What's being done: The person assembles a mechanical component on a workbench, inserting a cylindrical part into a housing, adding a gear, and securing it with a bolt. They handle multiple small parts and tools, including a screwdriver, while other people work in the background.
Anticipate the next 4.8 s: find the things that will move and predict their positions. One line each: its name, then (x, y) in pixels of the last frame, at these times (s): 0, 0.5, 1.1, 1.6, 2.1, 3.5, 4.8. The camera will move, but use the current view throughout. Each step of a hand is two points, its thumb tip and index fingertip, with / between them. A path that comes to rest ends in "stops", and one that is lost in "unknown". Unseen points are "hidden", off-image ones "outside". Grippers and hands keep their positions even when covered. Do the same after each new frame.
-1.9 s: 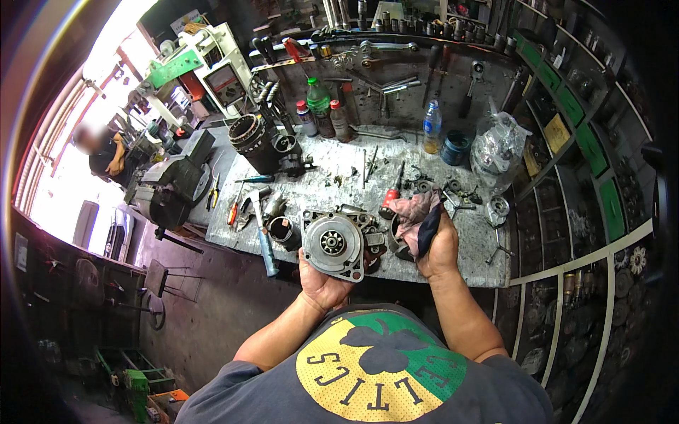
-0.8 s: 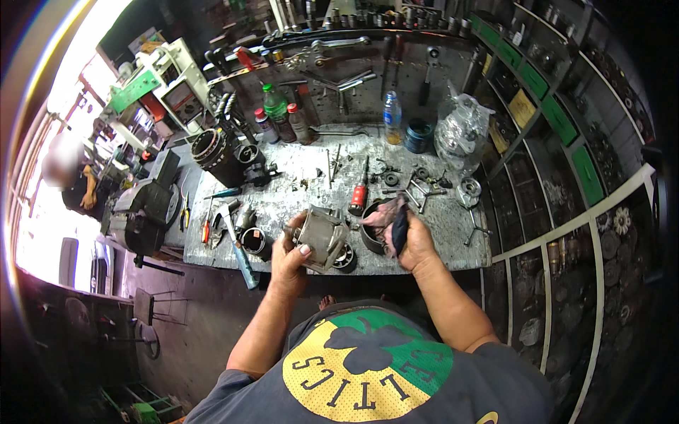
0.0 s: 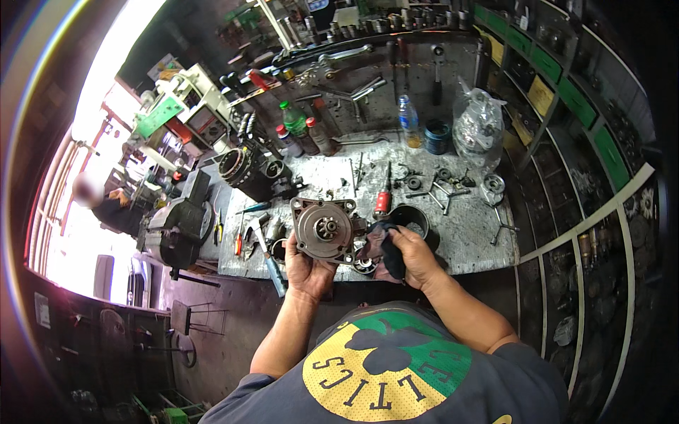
gray metal starter motor housing: (325, 229) (325, 240) (359, 270) (366, 240) (405, 218) (409, 228) (407, 230)
pink and dark blue rag: (383, 248) (393, 218) (348, 233) (390, 217) (465, 208) (398, 202) (396, 214)
left hand: (294, 228)/(316, 213) (296, 239)/(315, 224) (328, 243)/(355, 234) (336, 230)/(363, 220) (396, 236)/(400, 207) (396, 194)/(395, 185) (399, 212)/(392, 198)
right hand: (390, 229)/(379, 230) (401, 211)/(390, 198) (352, 251)/(348, 219) (388, 218)/(390, 206) (483, 192)/(469, 194) (417, 184)/(428, 158) (416, 204)/(417, 180)

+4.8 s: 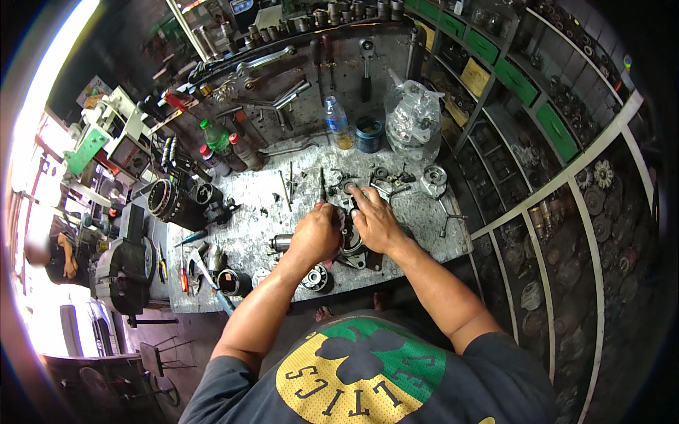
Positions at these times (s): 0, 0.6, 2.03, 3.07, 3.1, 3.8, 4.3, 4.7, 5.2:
gray metal starter motor housing: (351, 243) (347, 235) (347, 237) (345, 251) (346, 252) (342, 232) stops
pink and dark blue rag: (336, 225) (330, 230) (322, 249) (350, 226) (353, 230) (352, 257) (383, 220) (375, 224) (344, 195)
left hand: (340, 223)/(329, 209) (351, 201)/(340, 207) (336, 259)/(324, 238) (358, 264)/(334, 203) (357, 264)/(334, 205) (322, 253)/(332, 206) (353, 260)/(331, 206) (357, 256)/(331, 209) (354, 252)/(328, 207)
right hand: (356, 213)/(353, 187) (360, 215)/(359, 188) (358, 212)/(358, 185) (368, 235)/(363, 208) (370, 248)/(359, 222) (362, 277)/(350, 264) (391, 232)/(386, 212) (377, 249)/(367, 229) (346, 196)/(340, 187)

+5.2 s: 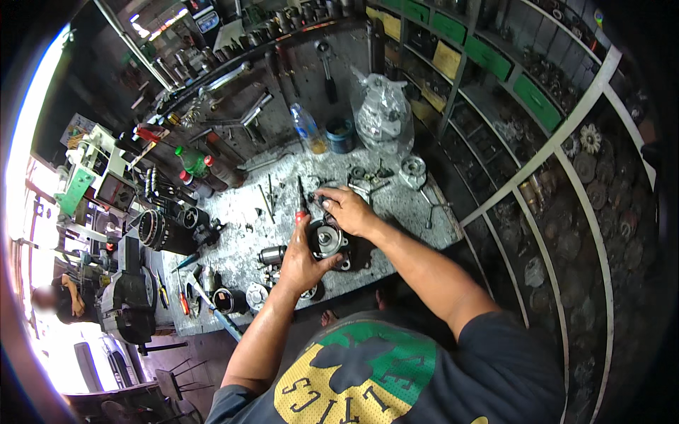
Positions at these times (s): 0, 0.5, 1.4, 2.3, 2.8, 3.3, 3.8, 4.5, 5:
gray metal starter motor housing: (326, 238) (328, 238) (299, 230) (307, 265) (339, 244) (323, 237) (333, 244) (332, 242) (340, 235)
pink and dark blue rag: (321, 200) (329, 204) (340, 220) (323, 216) (407, 236) (372, 297) (326, 224) (314, 222) (321, 243)
left hand: (338, 256)/(306, 215) (342, 255)/(307, 217) (293, 237)/(280, 209) (262, 268)/(296, 244) (341, 267)/(343, 220) (378, 303)/(373, 263) (319, 230)/(312, 224) (312, 220)/(304, 221) (345, 249)/(322, 233)
right hand: (323, 202)/(317, 193) (327, 219)/(322, 199) (344, 238)/(338, 209) (327, 214)/(320, 216) (413, 224)/(410, 217) (387, 262)/(334, 270) (352, 246)/(341, 202) (351, 243)/(340, 206) (341, 221)/(307, 244)

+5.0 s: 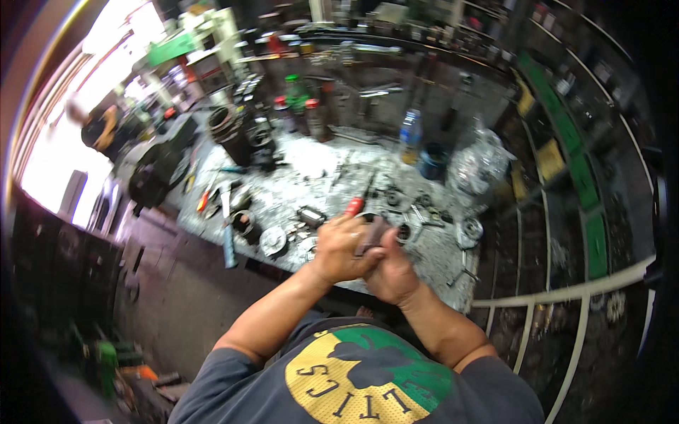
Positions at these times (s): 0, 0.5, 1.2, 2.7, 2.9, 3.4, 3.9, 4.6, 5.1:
pink and dark blue rag: (372, 235) (266, 164) (265, 193) stops
small dark forked shift lever: hidden hidden hidden (424, 205) (420, 203) (407, 223) (362, 222) (470, 249) (441, 266)
left hand: (386, 254)/(375, 228) (270, 170)/(265, 161) (297, 248)/(294, 230) (403, 207)/(400, 205) (408, 212)/(404, 206) (406, 237)/(396, 221) (359, 230)/(355, 219) (430, 284)/(434, 276) (425, 280)/(419, 271)
right hand: (400, 230)/(358, 228) (344, 289)/(350, 258) (405, 197)/(403, 185) (429, 220)/(433, 213) (420, 214)/(422, 206) (412, 233)/(416, 225) (367, 237)/(376, 226) (473, 253)/(466, 244) (447, 276)/(455, 268)

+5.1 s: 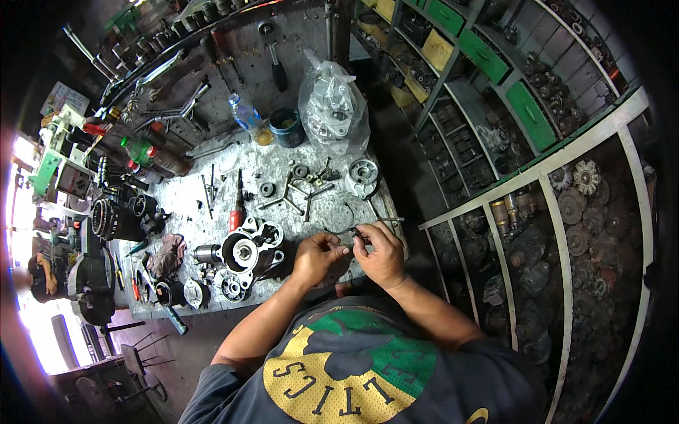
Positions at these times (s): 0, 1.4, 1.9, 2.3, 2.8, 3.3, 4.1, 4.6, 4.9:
small dark forked shift lever: (349, 230) (321, 242) (326, 246) (329, 238) (327, 241) (324, 252) (322, 247) (329, 244) (329, 243)
left hand: (344, 250)/(335, 243) (313, 247)/(314, 240) (318, 249)/(316, 242) (322, 244)/(318, 235) (324, 247)/(320, 238) (321, 252)/(318, 244) (325, 254)/(315, 242) (336, 249)/(329, 236) (334, 249)/(327, 237)
right hand: (357, 240)/(361, 229) (324, 181)/(324, 183) (319, 180)/(324, 179) (334, 235)/(333, 239) (329, 239)/(328, 242) (317, 177)/(318, 176) (322, 231)/(323, 229) (335, 243)/(335, 238) (334, 241)/(334, 235)

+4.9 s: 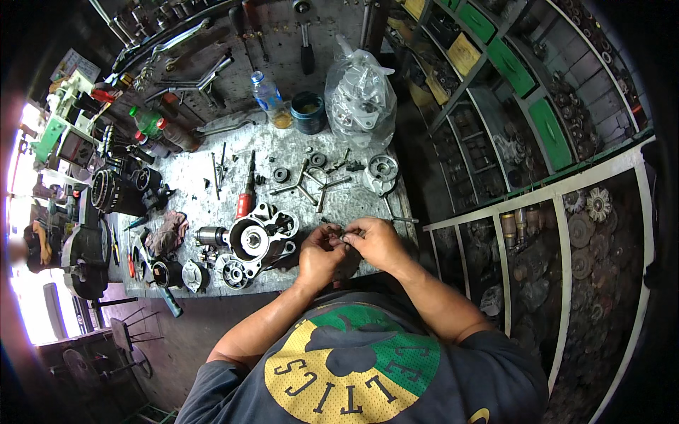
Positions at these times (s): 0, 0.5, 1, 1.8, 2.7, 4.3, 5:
gray metal starter motor housing: (257, 238) (257, 238) (257, 238) (257, 238) (257, 238) (269, 235) (251, 253)
small dark forked shift lever: (341, 237) (348, 224) (318, 202) (181, 251) (323, 97) (308, 189) (286, 206)
left hand: (344, 244)/(339, 231) (342, 229)/(331, 208) (321, 213)/(303, 188) (150, 293)/(142, 285) (161, 286)/(151, 274) (242, 236)/(243, 234) (237, 259)/(252, 236)
right hand: (346, 236)/(347, 230) (351, 235)/(355, 220) (332, 221)/(329, 202) (186, 254)/(177, 245) (327, 94)/(331, 93) (308, 193)/(307, 184) (282, 217)/(283, 204)

